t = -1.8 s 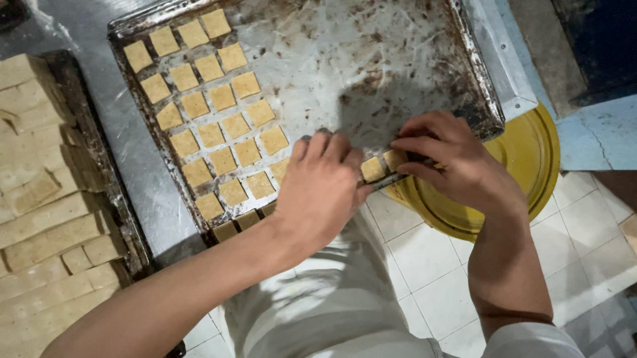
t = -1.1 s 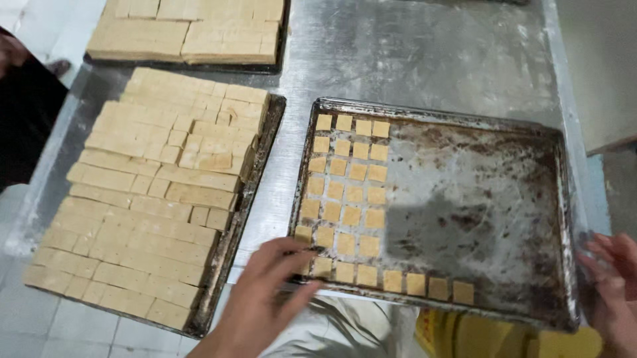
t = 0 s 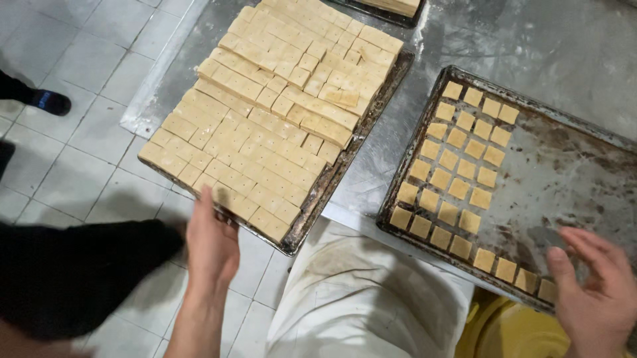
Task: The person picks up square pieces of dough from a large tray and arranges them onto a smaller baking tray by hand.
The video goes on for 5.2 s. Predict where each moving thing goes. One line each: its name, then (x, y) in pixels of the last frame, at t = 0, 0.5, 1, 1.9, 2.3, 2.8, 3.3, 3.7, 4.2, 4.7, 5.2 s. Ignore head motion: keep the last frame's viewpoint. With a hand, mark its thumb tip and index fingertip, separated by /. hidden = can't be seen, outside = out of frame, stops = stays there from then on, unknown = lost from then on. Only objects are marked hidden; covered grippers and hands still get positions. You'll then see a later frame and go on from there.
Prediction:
large tray of stacked dough: (277, 117) (292, 128) stops
dough strip 1: hidden hidden (320, 122) (326, 118) (392, 155) (511, 265) (511, 269) (515, 266) (506, 259) (497, 253) (489, 247)
dough strip 2: hidden hidden (345, 130) (348, 126) (456, 183) (554, 285) (564, 285) (569, 288) (582, 296) (558, 284) (558, 284)
left hand: (201, 192)/(214, 182) (271, 163)/(270, 139) (317, 128)/(323, 118) (323, 117)/(321, 119) (416, 158)/(414, 157) (554, 269)/(555, 268) (562, 280)/(568, 268) (573, 301)/(568, 270) (581, 289)/(619, 282) (576, 311)/(593, 285) (565, 255)/(574, 220)
right hand: (552, 248)/(564, 235) (399, 173)/(404, 145) (345, 134)/(350, 125) (354, 126)/(355, 133) (487, 178)/(477, 178) (599, 296)/(597, 285) (599, 289)/(606, 273) (609, 309)/(614, 289) (629, 323)/(636, 300) outside (583, 311)/(590, 282)

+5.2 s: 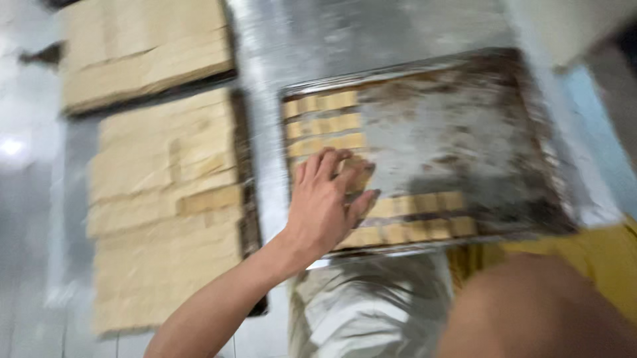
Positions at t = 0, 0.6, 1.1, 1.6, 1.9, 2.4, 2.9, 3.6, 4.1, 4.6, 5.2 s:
dough strip 3: hidden (192, 174) (215, 176) (209, 160) (329, 153) (395, 194) (377, 189) (384, 188) (392, 189) (398, 189) (405, 189)
dough strip 4: hidden (226, 168) (235, 171) (282, 155) (417, 143) (450, 190) (419, 187) (429, 187) (448, 184) (451, 188) (445, 187)
left hand: (373, 201)/(367, 171) (154, 184)/(152, 171) (185, 182)/(186, 173) (172, 161)/(175, 157) (314, 151)/(315, 146) (405, 173)/(400, 172) (381, 193)/(384, 187) (391, 194)/(393, 179) (402, 198)/(397, 182) (415, 191)/(414, 185) (220, 151)/(223, 146)
right hand: (355, 246)/(342, 222) (211, 185)/(215, 171) (203, 175)/(211, 169) (273, 160)/(270, 169) (415, 138)/(417, 133) (444, 178)/(444, 164) (414, 194)/(412, 178) (424, 199)/(422, 177) (453, 194)/(446, 170) (448, 200)/(441, 178) (345, 168)/(337, 149)

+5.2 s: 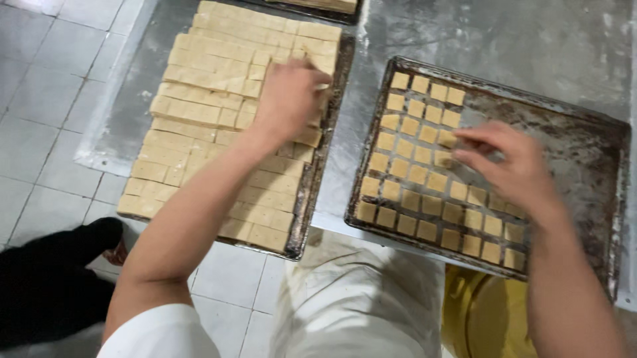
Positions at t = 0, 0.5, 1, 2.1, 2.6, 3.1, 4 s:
dough strip 5: hidden (290, 103) (275, 112) (277, 95) (432, 151) (495, 170) (529, 180)
dough strip 6: hidden (307, 108) (295, 114) (330, 101) (504, 165) (538, 187) (556, 193)
left hand: (326, 92)/(328, 88) (283, 91)/(292, 85) (266, 114)/(266, 105) (273, 91)/(274, 91) (445, 145)/(443, 144) (512, 168)/(517, 157) (555, 188)/(557, 176)
right hand: (458, 155)/(455, 133) (296, 98)/(304, 86) (294, 122)/(298, 113) (333, 92)/(332, 92) (523, 159)/(516, 156) (545, 183)/(547, 168) (563, 201)/(569, 181)

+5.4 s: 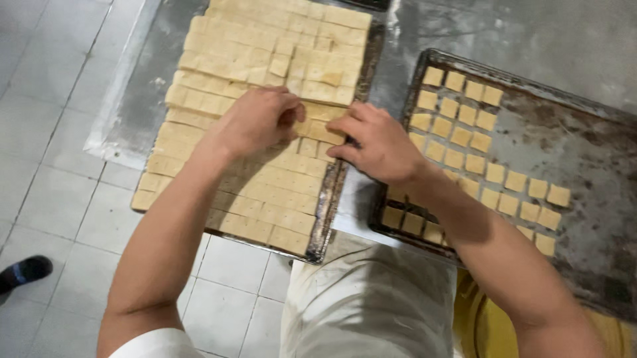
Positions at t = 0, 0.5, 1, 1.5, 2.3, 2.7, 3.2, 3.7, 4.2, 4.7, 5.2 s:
dough strip 7: (302, 126) (312, 109) (471, 132) (507, 156) (512, 162) (507, 159) (502, 156) (502, 156) (502, 156) (502, 156) hidden
dough strip 8: (326, 131) (340, 135) (541, 141) (538, 164) (543, 169) (539, 163) (542, 167) (542, 167) (542, 167) (542, 167) hidden
dough strip 9: hidden hidden hidden hidden hidden hidden hidden (288, 107) (302, 82) (542, 117) (509, 134)
dough strip 10: hidden hidden hidden hidden hidden hidden hidden (300, 110) (357, 103) (586, 117) (560, 149)
left hand: (290, 133)/(296, 122) (297, 112)/(298, 109) (488, 128)/(488, 121) (527, 153)/(528, 144) (535, 173)/(536, 159) (536, 177)/(524, 152) (284, 161)/(284, 164) (284, 108)/(285, 105) (289, 81)/(290, 80) (540, 123)/(542, 117) (532, 137)/(531, 129)
right hand: (331, 153)/(333, 129) (336, 128)/(333, 127) (559, 139)/(557, 135) (546, 170)/(549, 154) (560, 175)/(561, 161) (557, 167)/(561, 156) (524, 211)/(532, 201) (302, 116)/(308, 108) (363, 96)/(360, 93) (587, 124)/(590, 121) (546, 150)/(550, 136)

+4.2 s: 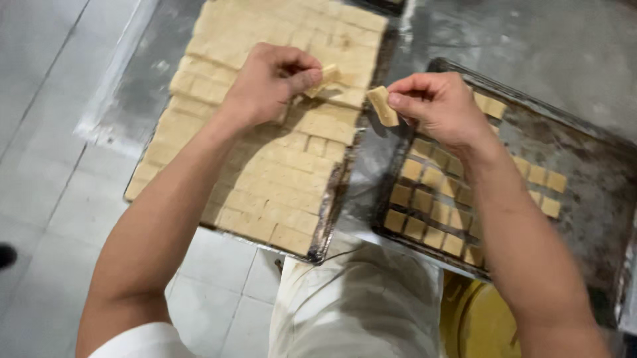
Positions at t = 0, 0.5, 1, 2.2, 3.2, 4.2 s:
dough strip 9: (321, 80) (523, 127) (482, 137) (498, 141) (516, 133) (516, 133)
dough strip 10: (383, 105) (583, 133) (540, 157) (544, 159) (552, 149) (552, 149)
dough strip 11: hidden hidden hidden hidden (310, 102) (324, 108)
dough strip 12: hidden hidden hidden hidden (338, 93) (388, 91)
left hand: (315, 78)/(315, 76) (558, 139)/(560, 133) (542, 152)/(540, 143) (562, 152)/(568, 140) (306, 112)/(307, 104) (322, 119)/(325, 108)
right hand: (390, 99)/(386, 96) (598, 142)/(600, 140) (554, 165)/(559, 152) (571, 166)/(576, 154) (337, 116)/(338, 107) (379, 83)/(365, 87)

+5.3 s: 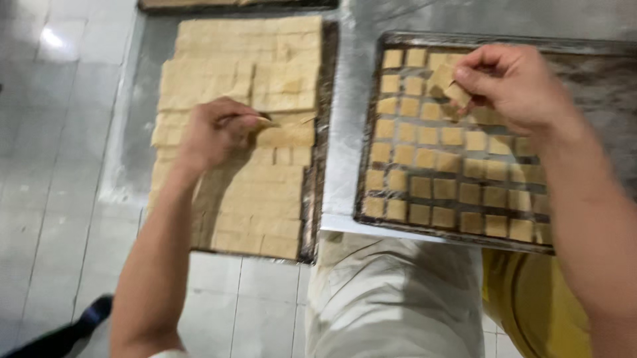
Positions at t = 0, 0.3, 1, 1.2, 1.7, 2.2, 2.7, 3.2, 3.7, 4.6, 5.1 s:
dough strip 11: (265, 122) (376, 84) (509, 57) (503, 59) (533, 60) (491, 64) (491, 64) (491, 64) hidden hidden hidden
dough strip 12: (450, 84) (569, 63) (537, 58) (536, 62) (570, 64) (546, 66) (534, 63) (534, 63) hidden hidden hidden
dough strip 13: hidden hidden hidden hidden hidden hidden (267, 134) (266, 129) (281, 123) (623, 229) (616, 233)
dough strip 14: hidden hidden hidden hidden hidden hidden (300, 132) (286, 127) (368, 127) outside outside
left hand: (255, 119)/(256, 117) (379, 71)/(378, 66) (512, 60)/(519, 44) (507, 62)/(518, 43) (544, 61)/(547, 53) (479, 53)/(486, 31) (257, 129)/(267, 121) (264, 146)/(266, 134) (273, 125)/(276, 121) outside (625, 248)/(613, 222)
right hand: (457, 71)/(450, 73) (571, 48)/(575, 45) (528, 68)/(539, 46) (532, 75)/(537, 49) (577, 76)/(582, 53) (570, 64)/(580, 46) (342, 120)/(345, 112) (287, 139)/(291, 130) (374, 119)/(368, 121) outside outside

